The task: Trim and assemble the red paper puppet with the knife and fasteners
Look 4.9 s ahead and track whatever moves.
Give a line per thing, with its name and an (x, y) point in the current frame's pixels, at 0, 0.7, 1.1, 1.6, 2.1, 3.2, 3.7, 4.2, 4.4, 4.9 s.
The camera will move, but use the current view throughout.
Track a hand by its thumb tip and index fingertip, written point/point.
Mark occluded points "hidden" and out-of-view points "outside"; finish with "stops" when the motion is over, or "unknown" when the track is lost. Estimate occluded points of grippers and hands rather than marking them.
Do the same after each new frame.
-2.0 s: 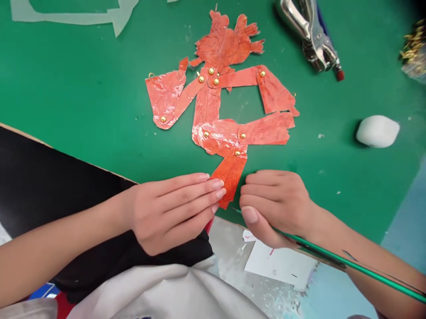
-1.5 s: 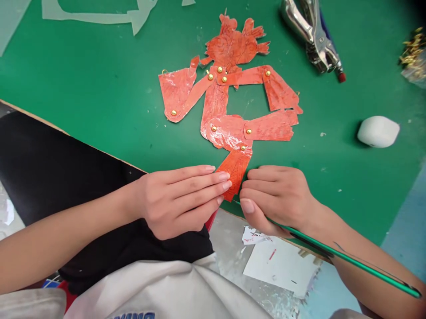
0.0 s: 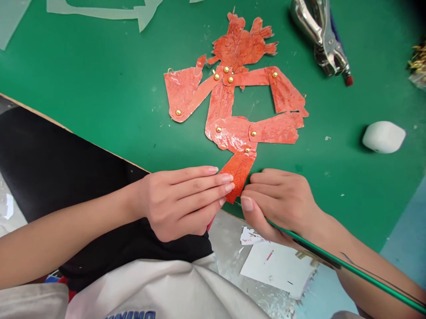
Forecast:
green craft knife: (339, 262) (332, 262) (322, 277) (342, 269) (349, 263) (355, 257) (354, 257) (369, 220) (362, 229) (357, 222)
left hand: (213, 223)/(221, 202) (212, 225)/(221, 202) (214, 211)/(224, 201) (215, 212)/(221, 208) (212, 213)/(223, 210) (211, 228)/(224, 209) (210, 225)/(222, 207) (212, 227)/(217, 217) (207, 222)/(211, 214) (212, 214)/(216, 210)
right hand: (241, 197)/(253, 218) (240, 196)/(251, 218) (237, 195)/(250, 221) (243, 196)/(263, 228) (246, 200)/(265, 231) (243, 196)/(268, 228) (243, 195)/(263, 229) (272, 184)/(306, 223) (264, 191)/(292, 225) (337, 168)/(310, 159)

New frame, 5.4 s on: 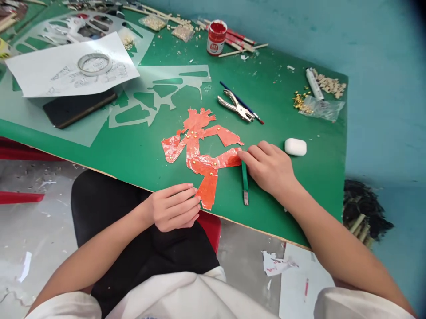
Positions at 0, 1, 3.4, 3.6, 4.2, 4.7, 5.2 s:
green craft knife: (245, 180) (244, 192) stops
small thin wire fastener: hidden hidden hidden hidden (216, 113) (234, 172) (232, 170)
left hand: (198, 213)/(198, 209) (141, 84)/(135, 68) unknown
right hand: (246, 153)/(242, 158) (246, 160)/(253, 176) (246, 159)/(237, 160) (246, 159)/(237, 160) (254, 153)/(251, 145) (237, 175)/(235, 170) (234, 175)/(233, 173)

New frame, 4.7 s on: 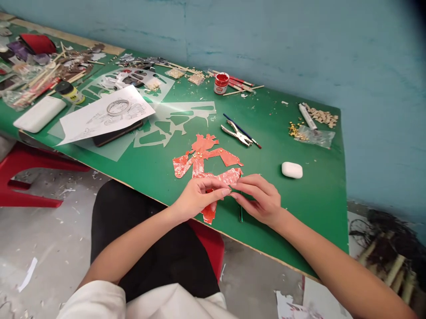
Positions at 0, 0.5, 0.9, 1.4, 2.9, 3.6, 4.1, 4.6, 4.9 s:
small thin wire fastener: (231, 189) (229, 187) (228, 188) (228, 186) (231, 190) (231, 194) (229, 198) (228, 192) (230, 192)
left hand: (232, 190)/(228, 191) (230, 189)/(229, 193) (231, 187)/(227, 195) (229, 186)/(226, 194) (228, 193)/(230, 192) (226, 195)/(230, 194) (228, 200)/(232, 200) (223, 194)/(228, 195) (223, 194)/(228, 193)
right hand: (234, 192)/(231, 187) (231, 192)/(229, 189) (231, 192)/(229, 189) (231, 189)/(228, 189) (232, 191)/(233, 193) (233, 195)/(233, 197) (239, 204)/(233, 206) (233, 195)/(231, 195) (233, 193)/(232, 194)

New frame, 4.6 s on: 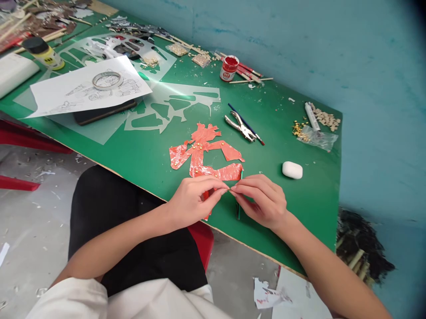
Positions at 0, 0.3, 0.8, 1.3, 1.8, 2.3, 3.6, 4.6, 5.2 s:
red jointed paper puppet: (202, 159) (202, 159) (202, 159) (202, 159) (202, 159) (202, 159) (204, 170) stops
small thin wire fastener: (229, 189) (231, 188) (227, 192) (231, 198) (234, 197) (234, 197) (221, 231) stops
left hand: (224, 190)/(229, 192) (223, 190)/(229, 190) (221, 192)/(225, 194) (222, 197)/(231, 201) (226, 197)/(233, 200) (228, 197)/(234, 199) (207, 240)/(213, 231) (209, 236)/(215, 228) (210, 233)/(216, 228)
right hand: (234, 192)/(232, 192) (234, 190)/(233, 191) (231, 192)/(228, 195) (235, 198)/(232, 202) (236, 198)/(235, 199) (237, 197)/(236, 200) (215, 236)/(224, 241) (222, 228)/(224, 233) (224, 229)/(224, 233)

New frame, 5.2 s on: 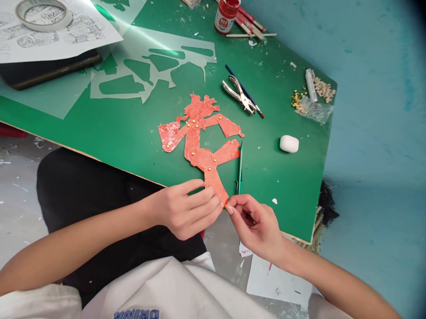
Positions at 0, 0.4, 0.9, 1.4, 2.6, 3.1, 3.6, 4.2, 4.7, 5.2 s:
red jointed paper puppet: (200, 145) (198, 144) (196, 131) (197, 132) (197, 133) (194, 133) stops
small thin wire fastener: (226, 206) (222, 204) (215, 185) (215, 188) hidden hidden hidden hidden hidden hidden
left hand: (214, 213)/(219, 207) (214, 213)/(217, 207) (210, 193)/(209, 188) (211, 197)/(208, 192) (212, 184)/(212, 183) (211, 194)/(209, 190) (209, 195)/(209, 190) (213, 195)/(208, 190) (213, 191)/(211, 188) (214, 181)/(213, 180)
right hand: (227, 207)/(227, 210) (226, 206)/(225, 208) (219, 187)/(214, 182) (217, 190)/(215, 187) (222, 183)/(222, 184) (222, 185)/(223, 187) (221, 186)/(221, 187) (221, 187)/(220, 190) (222, 186)/(222, 188) (221, 183)/(220, 186)

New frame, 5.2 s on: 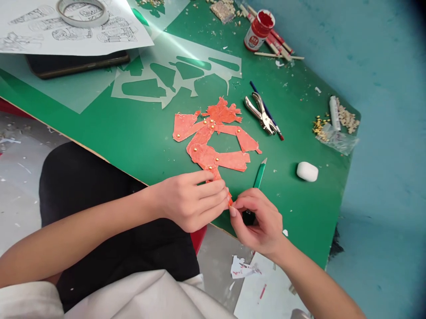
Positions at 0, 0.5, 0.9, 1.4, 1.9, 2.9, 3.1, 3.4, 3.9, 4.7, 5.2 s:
left hand: (226, 204)/(224, 202) (227, 204)/(226, 203) (224, 215)/(225, 208) (225, 218)/(225, 209) (224, 220)/(223, 210) (223, 208)/(223, 204) (224, 205)/(223, 202) (225, 201)/(223, 201) stops
right hand: (232, 206)/(232, 211) (232, 204)/(232, 207) (228, 212)/(232, 213) (227, 214)/(232, 215) (227, 213)/(230, 214) (227, 207)/(229, 208) (227, 206)/(229, 208) (228, 206)/(229, 202) (228, 205)/(224, 199) (224, 207)/(227, 203) (223, 206)/(227, 207)

